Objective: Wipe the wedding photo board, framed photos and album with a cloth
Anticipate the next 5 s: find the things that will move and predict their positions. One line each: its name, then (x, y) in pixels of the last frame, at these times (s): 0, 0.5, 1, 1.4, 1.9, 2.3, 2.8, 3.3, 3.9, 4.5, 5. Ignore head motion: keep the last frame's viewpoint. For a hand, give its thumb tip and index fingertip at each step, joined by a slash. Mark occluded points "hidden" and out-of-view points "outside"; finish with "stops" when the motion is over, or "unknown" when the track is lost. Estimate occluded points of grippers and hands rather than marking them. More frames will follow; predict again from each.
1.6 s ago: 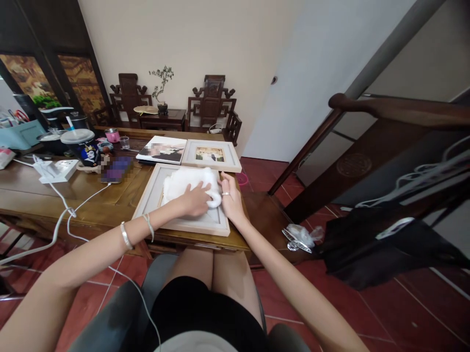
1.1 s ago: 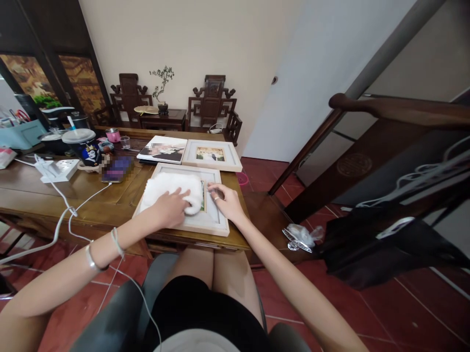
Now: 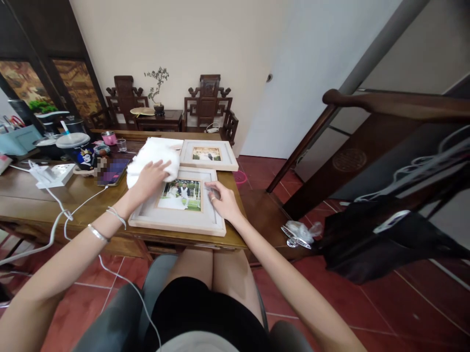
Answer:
white cloth: (153, 159) (147, 191) (149, 178) (148, 181) (180, 194) (160, 165) (151, 194) (158, 170) (152, 195) (166, 162) (170, 210)
left hand: (158, 178)/(169, 180) (157, 211)/(162, 213) (161, 194)/(168, 189) (152, 202)/(162, 201) (187, 217)/(196, 215) (166, 183)/(174, 180) (155, 217)/(164, 220) (166, 190)/(173, 183) (158, 217)/(164, 219) (177, 181)/(183, 175) (186, 234)/(185, 235)

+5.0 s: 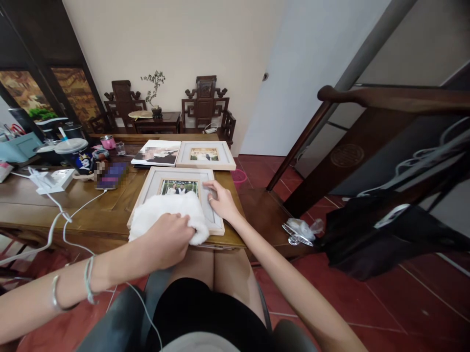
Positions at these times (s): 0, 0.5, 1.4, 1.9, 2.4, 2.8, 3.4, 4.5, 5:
white cloth: (169, 211) (177, 162) (142, 193) (141, 193) (141, 199) (143, 207) stops
framed garden wedding photo: (179, 193) (181, 199) (177, 197) (180, 196) (229, 187) (212, 136) (207, 145) (206, 149) (206, 149)
left hand: (184, 235)/(184, 236) (178, 182)/(191, 176) (143, 214)/(156, 211) (140, 212)/(152, 212) (133, 214)/(134, 219) (186, 143)/(186, 150) (184, 148)/(180, 153) (154, 153)/(142, 158) unknown
right hand: (211, 197)/(202, 185) (211, 196)/(203, 185) (206, 194)/(212, 178) (205, 218)/(219, 198) (275, 192)/(287, 181) (245, 147)/(245, 138) (232, 153)/(229, 152) (215, 183)/(208, 170) (211, 197)/(203, 189)

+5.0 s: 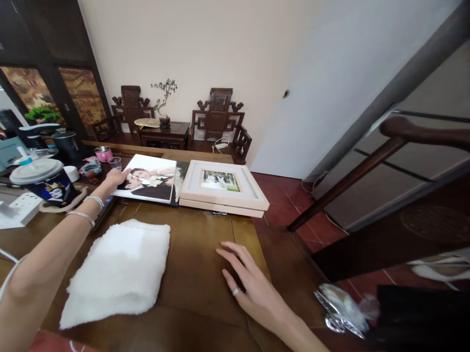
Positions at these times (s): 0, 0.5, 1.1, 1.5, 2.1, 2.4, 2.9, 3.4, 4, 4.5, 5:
white cloth: (121, 268) (121, 268) (121, 268) (131, 261) (113, 270) (114, 270) (109, 257) (106, 249) (134, 234) (129, 233) (134, 222)
white wedding portrait board: (148, 178) (127, 175) (245, 306) (254, 305) (227, 287) (214, 279) (201, 270) (202, 274) (204, 276) (198, 266) (197, 267)
right hand: (227, 270)/(214, 252) (242, 241)/(233, 220) (297, 270)/(284, 249) (300, 286)/(290, 268) (260, 266)/(256, 252) (249, 261)/(247, 248) (240, 258)/(241, 242) (243, 258)/(244, 241) (242, 265)/(249, 242) (235, 254)/(240, 239) (230, 262)/(229, 245)

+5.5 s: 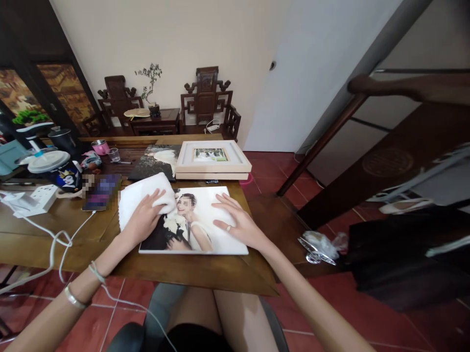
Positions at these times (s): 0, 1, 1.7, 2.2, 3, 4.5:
white cloth: (145, 198) (147, 216) (155, 194) (160, 237) (154, 219) (171, 208)
left hand: (158, 211)/(169, 207) (158, 235)/(172, 231) (162, 206)/(174, 208) (162, 269)/(181, 272) (149, 244)/(168, 245) (188, 227)/(195, 227)

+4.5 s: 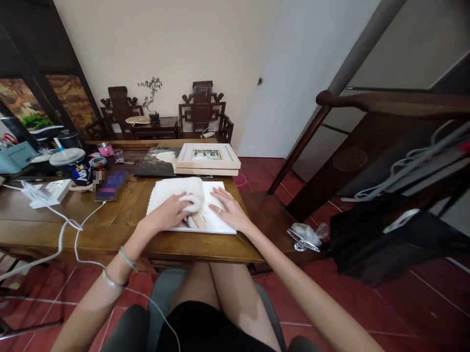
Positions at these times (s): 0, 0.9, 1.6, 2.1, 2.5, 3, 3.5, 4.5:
white cloth: (175, 195) (180, 206) (176, 215) (186, 186) (178, 220) (153, 189) (149, 219) (167, 204)
left hand: (190, 210)/(195, 211) (196, 226)/(202, 225) (188, 237)/(199, 237) (200, 197)/(205, 193) (191, 242)/(201, 243) (163, 202)/(167, 201) (145, 239)/(155, 236) (177, 221)/(190, 215)

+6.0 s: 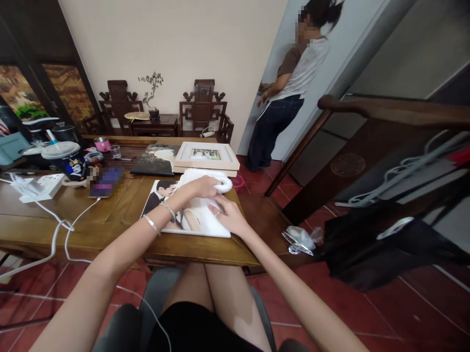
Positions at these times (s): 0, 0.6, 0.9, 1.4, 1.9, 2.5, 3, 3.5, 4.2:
white cloth: (202, 182) (179, 197) (190, 225) (163, 183) (173, 199) (169, 210) (175, 184) (174, 226) (173, 188)
left hand: (215, 191)/(219, 194) (191, 214)/(200, 207) (205, 254)/(216, 245) (176, 194)/(183, 193) (184, 217)/(193, 219) (179, 233)/(190, 235) (190, 197)/(194, 197) (184, 255)/(195, 253) (187, 201)/(192, 200)
right hand: (210, 205)/(204, 198) (213, 197)/(206, 192) (213, 194)/(207, 190) (204, 206)/(202, 194) (203, 208)/(201, 196) (209, 203)/(202, 196) stops

